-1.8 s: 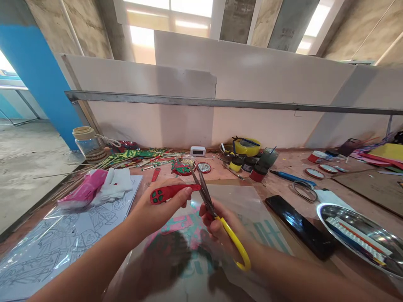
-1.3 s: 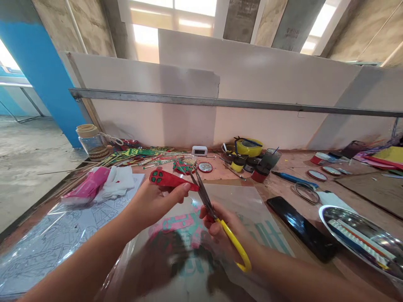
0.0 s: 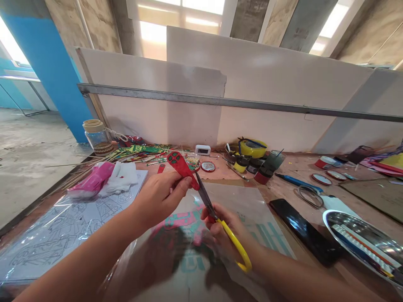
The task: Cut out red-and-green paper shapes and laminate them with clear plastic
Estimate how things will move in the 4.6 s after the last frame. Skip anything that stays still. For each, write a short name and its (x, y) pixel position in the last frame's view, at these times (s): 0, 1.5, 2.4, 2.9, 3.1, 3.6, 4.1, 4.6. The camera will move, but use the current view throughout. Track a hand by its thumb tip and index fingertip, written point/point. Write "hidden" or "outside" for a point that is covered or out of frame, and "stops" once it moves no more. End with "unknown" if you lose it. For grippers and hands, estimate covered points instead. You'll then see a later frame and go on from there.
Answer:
red paper shape with green pattern: (183, 168) (181, 168) (191, 178) (191, 178) (191, 179) (191, 179) (193, 180) (198, 194)
left hand: (189, 179)/(186, 194) (189, 179)/(181, 199) (198, 188)/(189, 206) (199, 190)/(186, 210) (198, 191)/(186, 209) (199, 191)/(186, 209) (200, 192)/(198, 204) (195, 183)/(185, 201)
right hand: (208, 222)/(202, 221) (201, 224)/(202, 224) (212, 225)/(198, 216) (211, 223)/(201, 219) (212, 224)/(201, 218) (211, 226)/(202, 220) (201, 226)/(201, 221) (212, 225)/(198, 218)

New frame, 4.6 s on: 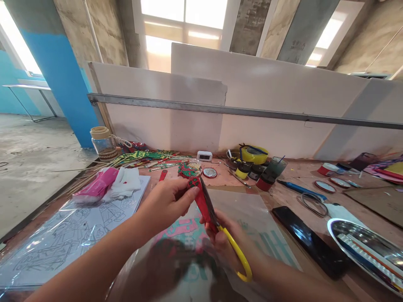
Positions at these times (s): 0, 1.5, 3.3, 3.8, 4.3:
red paper shape with green pattern: (201, 200) (205, 203) (210, 210) stops
left hand: (199, 189)/(189, 207) (201, 191)/(190, 210) (204, 192)/(197, 214) stops
right hand: (216, 232)/(201, 225) (217, 233)/(207, 233) (220, 232)/(203, 223) (214, 232)/(201, 221) (220, 231)/(203, 226)

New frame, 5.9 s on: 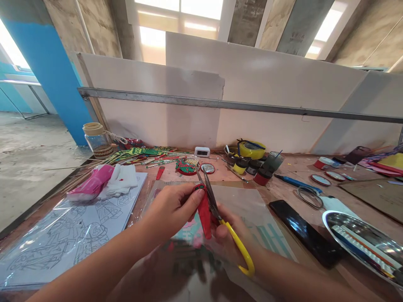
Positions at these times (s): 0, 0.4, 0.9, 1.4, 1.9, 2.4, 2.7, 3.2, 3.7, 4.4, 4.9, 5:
red paper shape with green pattern: (205, 214) (198, 216) (193, 214) (188, 213) (190, 217) (190, 218) (191, 219) (188, 219) (182, 220) (183, 181) (185, 186) (185, 186)
left hand: (203, 192)/(196, 213) (202, 190)/(193, 212) (200, 190)/(189, 210) (196, 189)/(190, 206) (199, 190)/(192, 208) (198, 193)/(189, 210) (199, 194)/(192, 212) (197, 194)/(194, 211) (194, 197)/(184, 213) (194, 187)/(190, 191) (200, 188)/(200, 197) (200, 188)/(201, 198)
right hand: (219, 229)/(200, 219) (217, 229)/(199, 217) (216, 228)/(200, 219) (216, 229)/(199, 218) (226, 235)/(197, 217) (228, 238)/(197, 215) (227, 237)/(198, 216) (224, 233)/(197, 220) (219, 238)/(198, 222) (218, 225)/(201, 216) stops

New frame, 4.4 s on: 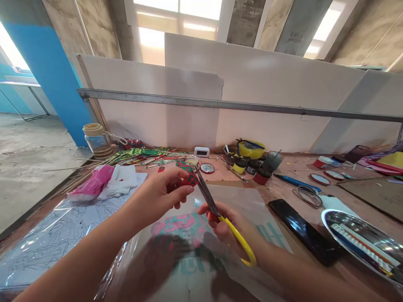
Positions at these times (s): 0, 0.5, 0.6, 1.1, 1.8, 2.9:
scissors with yellow and red handles: (219, 216) (218, 216) (218, 216) (219, 217) (219, 218) (221, 203)
red paper shape with green pattern: (183, 180) (185, 186) (184, 186) (191, 186) (191, 188) (176, 182)
left hand: (193, 187)/(189, 191) (199, 187)/(199, 197) (199, 187)/(200, 198) (202, 187)/(203, 197) (200, 188)/(203, 197) (179, 183)/(174, 192)
right hand: (217, 224)/(200, 216) (219, 226)/(199, 213) (218, 226)/(199, 213) (223, 227)/(199, 214) (217, 226)/(200, 217) (208, 212)/(206, 205)

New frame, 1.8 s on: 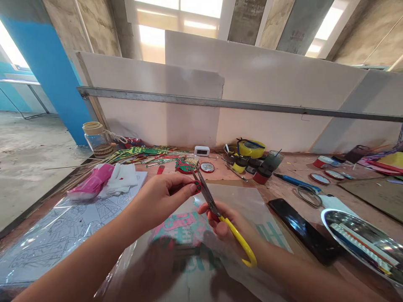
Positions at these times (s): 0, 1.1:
scissors with yellow and red handles: (219, 216) (221, 202)
red paper shape with green pattern: (191, 187) (175, 181)
left hand: (199, 187)/(203, 196) (179, 182)/(174, 191)
right hand: (217, 225)/(200, 216) (208, 211)/(206, 204)

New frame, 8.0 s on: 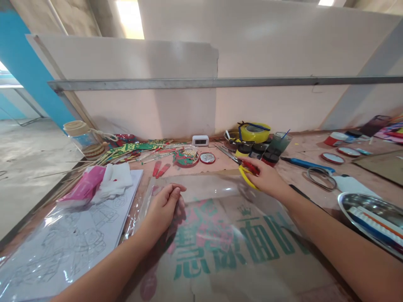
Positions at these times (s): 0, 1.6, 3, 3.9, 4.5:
scissors with yellow and red handles: (241, 164) (228, 179) (228, 179) (228, 179) hidden
clear plastic sheet: (213, 230) (213, 231) (209, 239) (213, 230) (239, 187)
left hand: (184, 188)/(186, 191) (177, 184)/(165, 186) (156, 194)/(152, 189) (155, 170)/(157, 162) (213, 260)/(221, 241)
right hand: (245, 172)/(237, 158) (229, 176)/(230, 180) (231, 193)/(225, 183) (214, 298)/(189, 249) (255, 227)/(234, 204)

